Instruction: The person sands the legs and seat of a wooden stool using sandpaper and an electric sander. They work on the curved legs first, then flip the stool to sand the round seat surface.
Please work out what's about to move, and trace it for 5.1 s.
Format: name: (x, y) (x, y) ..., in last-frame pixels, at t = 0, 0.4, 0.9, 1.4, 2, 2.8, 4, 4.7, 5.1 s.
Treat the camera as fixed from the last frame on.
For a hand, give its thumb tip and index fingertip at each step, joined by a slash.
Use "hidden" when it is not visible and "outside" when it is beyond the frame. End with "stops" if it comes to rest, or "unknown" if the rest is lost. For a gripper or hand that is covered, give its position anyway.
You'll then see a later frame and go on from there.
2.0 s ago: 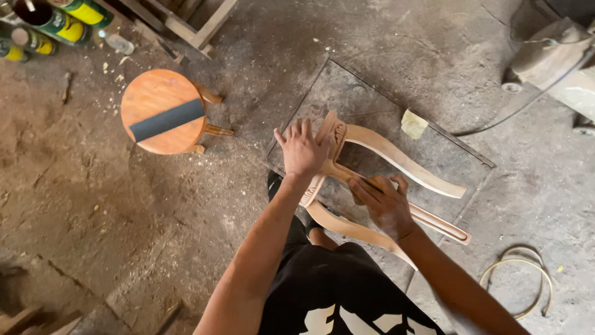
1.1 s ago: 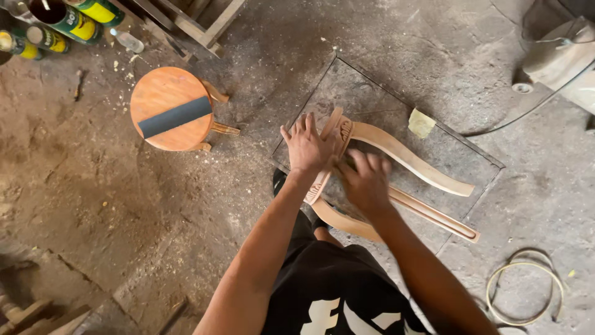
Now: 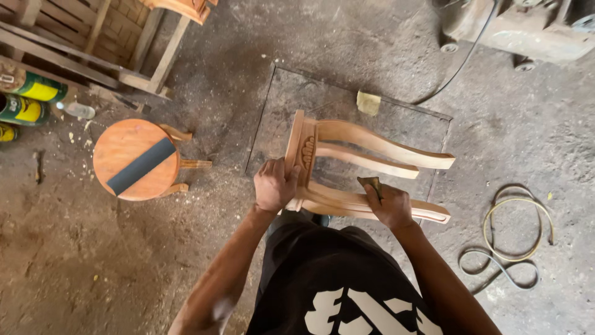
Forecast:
pale wooden stool with curved legs: (353, 167) (353, 166) (354, 172) (357, 166) (358, 164) (357, 164) (356, 171) (402, 151) (419, 150)
folded piece of sandpaper: (370, 184) (368, 194) (368, 205) (338, 144) (381, 150) (364, 144) (360, 141) (331, 150) (313, 155)
left hand: (297, 169)/(285, 170) (305, 181)/(294, 168) (327, 142)/(304, 134) (316, 146)/(304, 138) (315, 146)/(304, 137) (313, 145)/(302, 134) (314, 146)/(301, 137) (375, 181)/(371, 184) (323, 148)/(324, 153)
right hand: (366, 187)/(367, 186) (367, 193)/(371, 195) (363, 203)/(364, 199) (338, 150)/(334, 139) (368, 151)/(365, 145) (363, 147)/(366, 144) (351, 146)/(357, 142) (393, 175)/(394, 174) (389, 182)/(398, 184)

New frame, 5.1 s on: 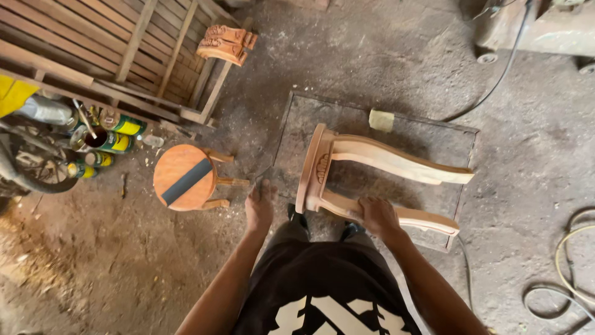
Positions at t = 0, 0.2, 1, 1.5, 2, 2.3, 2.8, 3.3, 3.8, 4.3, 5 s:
pale wooden stool with curved legs: (364, 179) (368, 181) (316, 208) (316, 208) (316, 208) (316, 208) (330, 170) (338, 156) stops
folded piece of sandpaper: (259, 186) (276, 183) (279, 246) (279, 247) (299, 219) (309, 162) (318, 148) (337, 148) (356, 151) (348, 148) (360, 151)
left hand: (266, 180)/(273, 183) (280, 183)/(281, 181) (268, 255)/(273, 236) (281, 243)/(287, 244) (291, 220)/(299, 214) (269, 166)/(269, 165) (290, 159)/(283, 151) (299, 161)/(288, 159) stops
right hand: (346, 208)/(360, 210) (349, 204)/(364, 213) (295, 240)/(305, 229) (268, 256)/(268, 231) (297, 228)/(301, 208) (307, 168)/(313, 172) (319, 151)/(317, 144) (335, 153)/(327, 151) (343, 151)/(338, 145) (349, 154)/(343, 150) (352, 153)/(346, 150)

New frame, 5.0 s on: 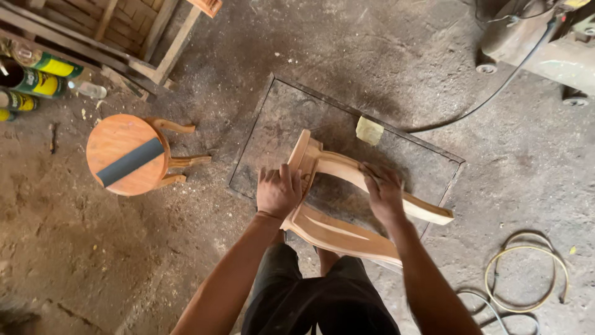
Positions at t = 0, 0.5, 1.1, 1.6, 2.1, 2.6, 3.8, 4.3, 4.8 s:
pale wooden stool with curved legs: (346, 198) (350, 199) (343, 197) (340, 196) (343, 199) (335, 200) (344, 205) (345, 217) (299, 252)
folded piece of sandpaper: (367, 172) (325, 153) (362, 163) (353, 155) (337, 151) (364, 163) (320, 143) (310, 177) (312, 232)
left hand: (297, 171)/(288, 171) (300, 170)/(291, 172) (299, 166)/(290, 168) (301, 164)/(291, 167) (303, 165)/(292, 165) (299, 166)/(288, 168) (292, 158)/(287, 165) (295, 157)/(291, 160) (300, 179)/(293, 174)
right hand: (358, 174)/(352, 166) (328, 158)/(323, 152) (354, 166)/(350, 156) (347, 158)/(344, 157) (331, 150)/(329, 149) (349, 157)/(345, 153) (317, 151)/(320, 145) (310, 180)/(309, 167) (310, 245)/(309, 230)

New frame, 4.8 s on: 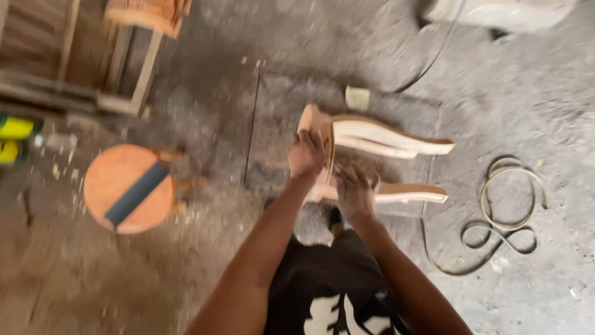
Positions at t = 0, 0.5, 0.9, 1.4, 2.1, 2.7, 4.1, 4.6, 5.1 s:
pale wooden stool with curved legs: (358, 160) (385, 167) (385, 167) (385, 167) (385, 167) (397, 139) (367, 141) (382, 111) (383, 99)
folded piece of sandpaper: (342, 174) (424, 248) (404, 226) (390, 220) (378, 183) (384, 161) hidden (355, 149) (343, 145)
left hand: (317, 134)/(308, 135) (240, 193)/(229, 186) (241, 214)/(238, 215) (249, 208)/(245, 203) (274, 210)/(265, 198) (341, 146)/(335, 138) (339, 119)/(334, 119) (344, 122)/(333, 123) (344, 119)/(332, 121)
right hand: (343, 185)/(338, 175) (419, 245)/(418, 232) (395, 232)/(396, 215) (383, 223)/(380, 209) (372, 183)/(368, 171) (376, 152)/(378, 149) (374, 149)/(374, 148) (353, 150)/(356, 143) (356, 150)/(343, 150)

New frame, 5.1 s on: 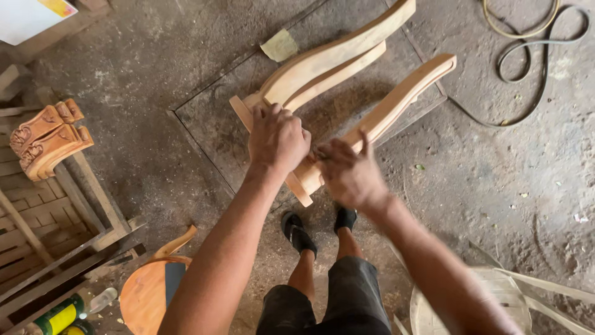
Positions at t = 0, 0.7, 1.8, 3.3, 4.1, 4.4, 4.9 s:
pale wooden stool with curved legs: (325, 102) (332, 102) (351, 104) (358, 110) (352, 104) (352, 105) (361, 104)
folded piece of sandpaper: (323, 154) (326, 176) (319, 166) (469, 70) (463, 69) (436, 90) (405, 129)
right hand: (339, 149)/(326, 157) (336, 179)/(331, 164) (338, 169)/(332, 162) (467, 70)/(457, 74) (456, 69)/(440, 90) (436, 90)/(415, 103) (398, 131)/(385, 139)

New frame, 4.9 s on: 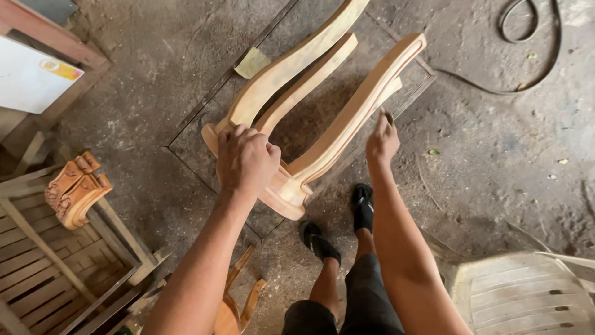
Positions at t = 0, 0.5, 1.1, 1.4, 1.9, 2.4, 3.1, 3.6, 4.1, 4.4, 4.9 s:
pale wooden stool with curved legs: (297, 116) (310, 114) (309, 114) (307, 114) (304, 113) (306, 113) (300, 112) (313, 134) (313, 141) (311, 119) (313, 131)
folded piece of sandpaper: (387, 117) (374, 120) (373, 116) (369, 123) (372, 113) (378, 129) (413, 31) (372, 100) (351, 138) (333, 46) (301, 78)
left hand: (267, 144)/(262, 152) (277, 143)/(271, 150) (276, 148)/(268, 155) (274, 145)/(267, 153) (274, 149)/(266, 156) (274, 145)/(268, 152) (280, 146)/(272, 155) (296, 158)/(288, 165) (268, 161)/(246, 159) (279, 145)/(252, 171) (277, 141)/(250, 166)
right hand: (380, 121)/(370, 132) (364, 124)/(368, 121) (367, 121)/(367, 119) (360, 124)/(366, 118) (368, 115)/(363, 119) (377, 121)/(374, 122) (420, 34)/(414, 28) (371, 118)/(355, 123) (344, 142)/(342, 139) (332, 53)/(328, 49) (300, 84)/(298, 78)

